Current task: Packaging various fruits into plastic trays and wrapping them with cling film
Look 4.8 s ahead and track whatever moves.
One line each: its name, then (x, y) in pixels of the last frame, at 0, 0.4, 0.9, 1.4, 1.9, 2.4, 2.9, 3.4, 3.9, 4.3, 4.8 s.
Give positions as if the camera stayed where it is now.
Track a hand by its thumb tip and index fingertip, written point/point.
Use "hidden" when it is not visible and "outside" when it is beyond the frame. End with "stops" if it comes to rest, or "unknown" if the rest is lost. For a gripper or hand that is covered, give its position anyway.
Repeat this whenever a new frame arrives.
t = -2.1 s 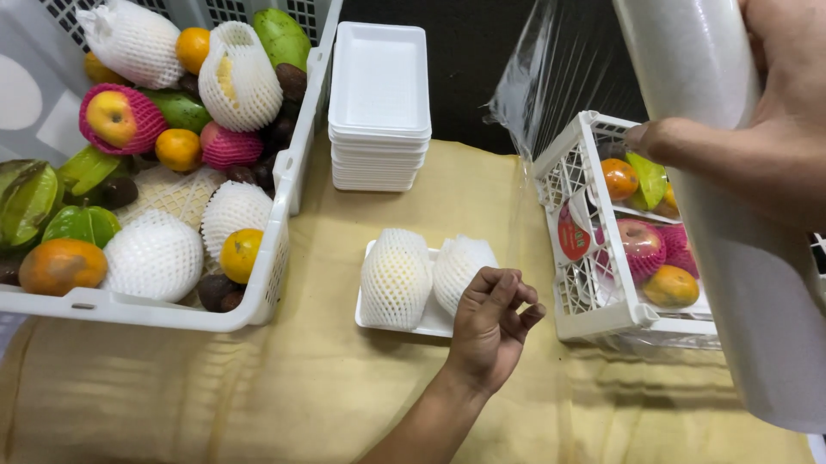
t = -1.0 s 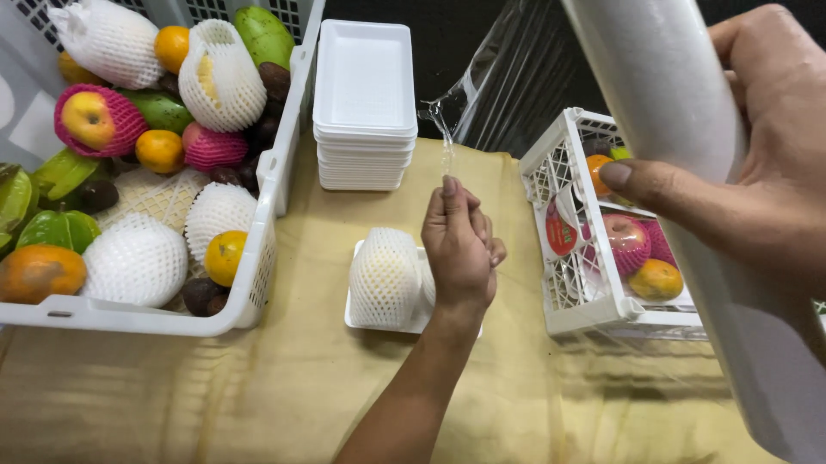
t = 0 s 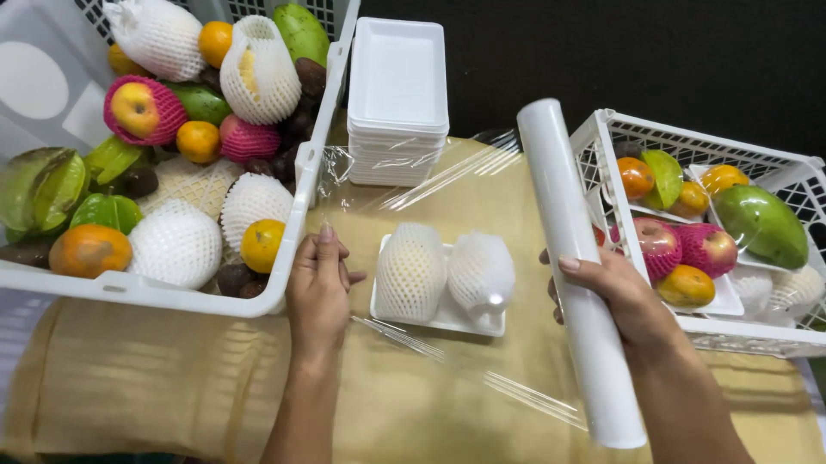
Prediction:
roll of cling film: (577, 264) (576, 276) (581, 298) (608, 255) (594, 273) (583, 283) (565, 279) (555, 284) (552, 281) (556, 285) (556, 296)
white tray with two foam-netted fruits: (441, 281) (441, 281) (441, 281) (441, 281) (441, 281) (441, 281) (441, 281) (441, 281) (441, 281) (474, 283) (453, 295)
left hand: (327, 228)/(344, 256) (329, 222)/(346, 249) (357, 232)/(362, 261) (318, 245)/(334, 265) (321, 239)/(335, 243) (333, 253)/(330, 241) (351, 261)/(349, 261) (365, 266)/(358, 247) (410, 261)/(401, 253) (445, 266)/(430, 249) (411, 291)/(397, 258)
right hand: (565, 263)/(556, 265) (572, 289)/(547, 282) (571, 307)/(533, 286) (603, 265)/(583, 263) (601, 275)/(579, 259) (592, 291)/(571, 270) (567, 293)/(552, 293) (559, 296)/(541, 278) (555, 295)/(536, 282) (559, 301)/(543, 285) (562, 316)/(540, 299)

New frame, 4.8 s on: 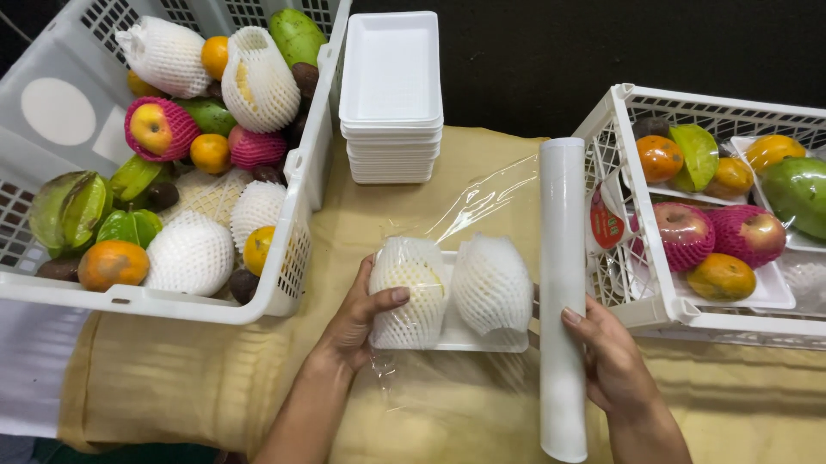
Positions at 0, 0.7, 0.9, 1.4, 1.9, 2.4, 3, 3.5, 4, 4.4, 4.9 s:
roll of cling film: (563, 294) (592, 297) (596, 293) (564, 294) (541, 301) (515, 309) (507, 312) (509, 311) (512, 333) (507, 328) (494, 328)
white tray with two foam-netted fruits: (450, 295) (439, 300) (436, 302) (439, 305) (457, 311) (480, 307) (504, 296) (506, 295) (525, 301) (520, 303) (520, 307)
left hand: (402, 293)/(396, 258) (372, 304)/(402, 268) (362, 308)/(396, 273) (358, 312)/(396, 272) (372, 318)/(412, 279) (390, 311)/(435, 279) (417, 303)/(456, 280) (413, 303)/(454, 278) (436, 307)/(473, 285) (402, 261)/(487, 273) (430, 257)/(481, 258)
right hand: (567, 315)/(547, 296) (583, 335)/(557, 309) (595, 320)/(570, 315) (576, 293)/(540, 312) (549, 297)/(527, 274) (539, 306)/(513, 291) (506, 273)/(485, 263) (570, 297)/(539, 288) (619, 274)/(580, 264) (607, 291)/(578, 277) (607, 293)/(579, 295)

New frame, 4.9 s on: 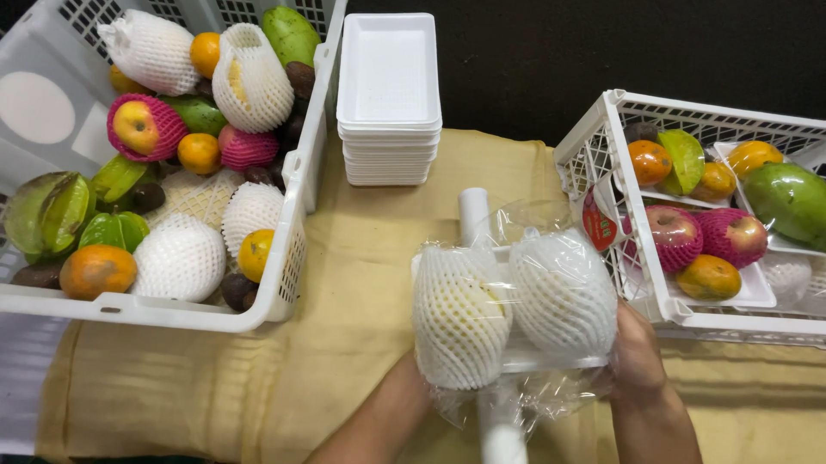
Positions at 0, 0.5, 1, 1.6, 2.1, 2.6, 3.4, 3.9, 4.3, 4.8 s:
roll of cling film: (490, 333) (454, 322) (447, 300) (401, 299) (386, 293) (380, 307) (379, 316) (374, 316) (374, 315) (373, 326)
white tray with two foam-netted fruits: (514, 309) (521, 309) (517, 303) (526, 291) (498, 294) (483, 311) stops
left hand: (426, 261)/(476, 262) (446, 257)/(471, 248) (454, 284)/(459, 255) (407, 287)/(414, 263) (405, 275)/(396, 255) (403, 261)/(390, 247) (416, 210)/(397, 197) (398, 210)/(395, 199) (392, 212)/(384, 188) (379, 214)/(375, 177)
right hand: (600, 296)/(572, 298) (590, 297)/(553, 284) (596, 300)/(567, 286) (593, 295)/(559, 272) (564, 292)/(531, 282) (560, 315)/(541, 299) (398, 214)/(390, 194) (396, 208)/(396, 208) (398, 208)/(404, 215) (397, 209)/(402, 220)

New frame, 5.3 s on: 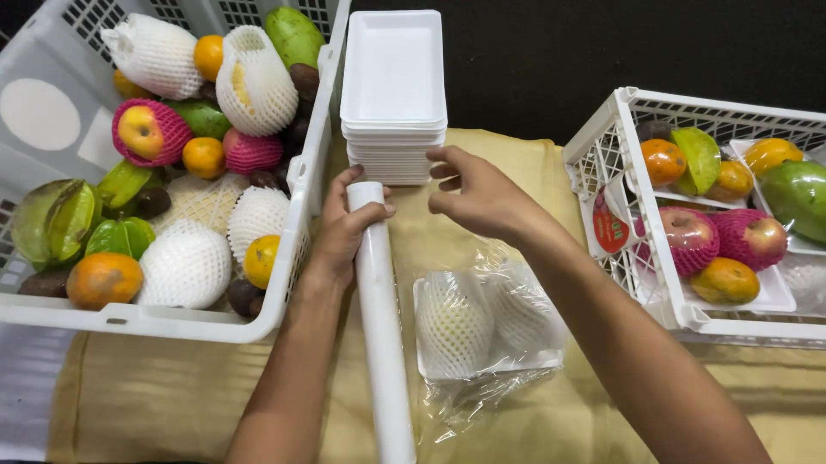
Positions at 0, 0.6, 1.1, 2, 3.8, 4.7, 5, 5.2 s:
roll of cling film: (381, 325) (382, 327) (377, 322) (397, 298) outside (597, 287) (588, 295) (587, 296)
left hand: (390, 211)/(359, 167) (396, 244)/(391, 221) (390, 243)/(379, 214) (409, 217)/(399, 191) outside/(5, 458) (429, 321)/(411, 279) (432, 320)/(419, 280) (424, 315)/(419, 277)
right hand: (422, 201)/(430, 159) (426, 346)/(413, 279) (424, 329)/(432, 288) (447, 276)/(448, 237) (435, 258)/(398, 228) (586, 337)/(602, 283) (587, 346)/(587, 296) (545, 352)/(576, 296)

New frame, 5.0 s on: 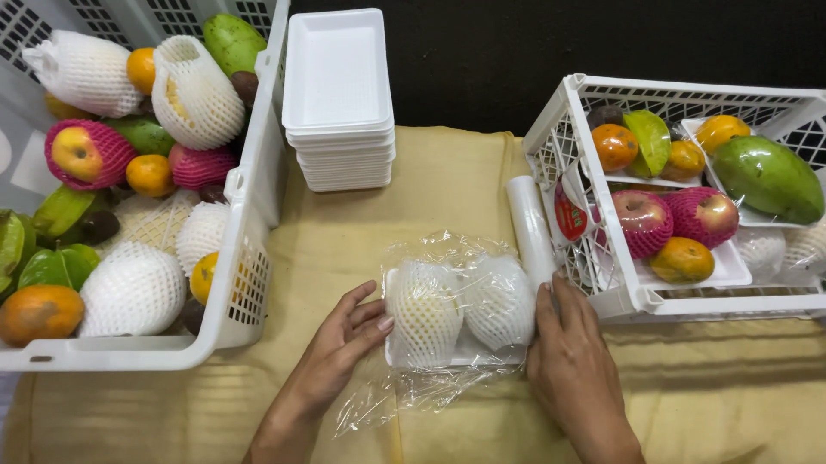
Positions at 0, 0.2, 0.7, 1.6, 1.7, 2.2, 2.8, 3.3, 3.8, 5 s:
white tray with two foam-netted fruits: (460, 312) (460, 312) (444, 303) (399, 302) (406, 294) (407, 287) (408, 302) (407, 308) (405, 310) (408, 316)
left hand: (387, 325)/(377, 285) (378, 321)/(377, 282) (301, 295)/(379, 270) (348, 285)/(378, 255) (361, 275)/(390, 247) (382, 264)/(393, 232) (388, 285)/(403, 247) (377, 286)/(397, 252) (381, 285)/(399, 249) (384, 289)/(401, 250)
right hand: (546, 338)/(543, 288) (502, 349)/(531, 289) (479, 325)/(522, 280) (508, 329)/(510, 297) (493, 284)/(489, 257) (495, 259)/(491, 256) (480, 242)/(481, 240) (484, 227)/(481, 237) (464, 258)/(458, 270) (507, 235)/(503, 258)

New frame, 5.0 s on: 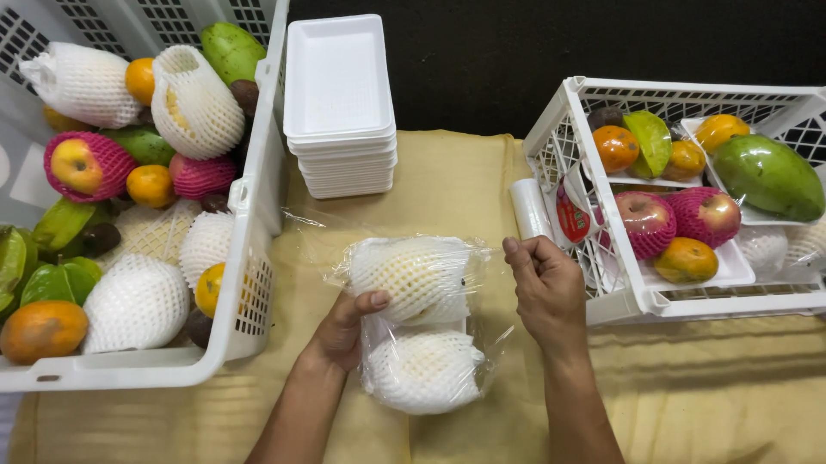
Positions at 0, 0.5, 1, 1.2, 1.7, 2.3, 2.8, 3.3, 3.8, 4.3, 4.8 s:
white tray with two foam-netted fruits: (416, 324) (412, 319) (422, 327) (426, 330) (427, 326) (398, 308) (401, 307) (399, 306) (399, 294) (402, 281) (455, 317)
left hand: (390, 297)/(406, 257) (387, 293)/(401, 259) (389, 298)/(420, 265) (388, 300)/(421, 272) (389, 293)/(421, 276) (341, 282)/(374, 249) (345, 285)/(375, 251) (345, 283)/(386, 255) (344, 268)/(383, 245) (343, 277)/(382, 242) (250, 385)/(366, 289)
right hand: (512, 240)/(509, 263) (493, 261)/(485, 284) (479, 254)/(466, 281) (471, 266)/(448, 271) (466, 288)/(459, 268) (492, 312)/(466, 313) (469, 330)/(458, 337) (470, 346)/(461, 341) (483, 368)/(455, 321) (485, 331)/(462, 290) (516, 274)/(469, 253)

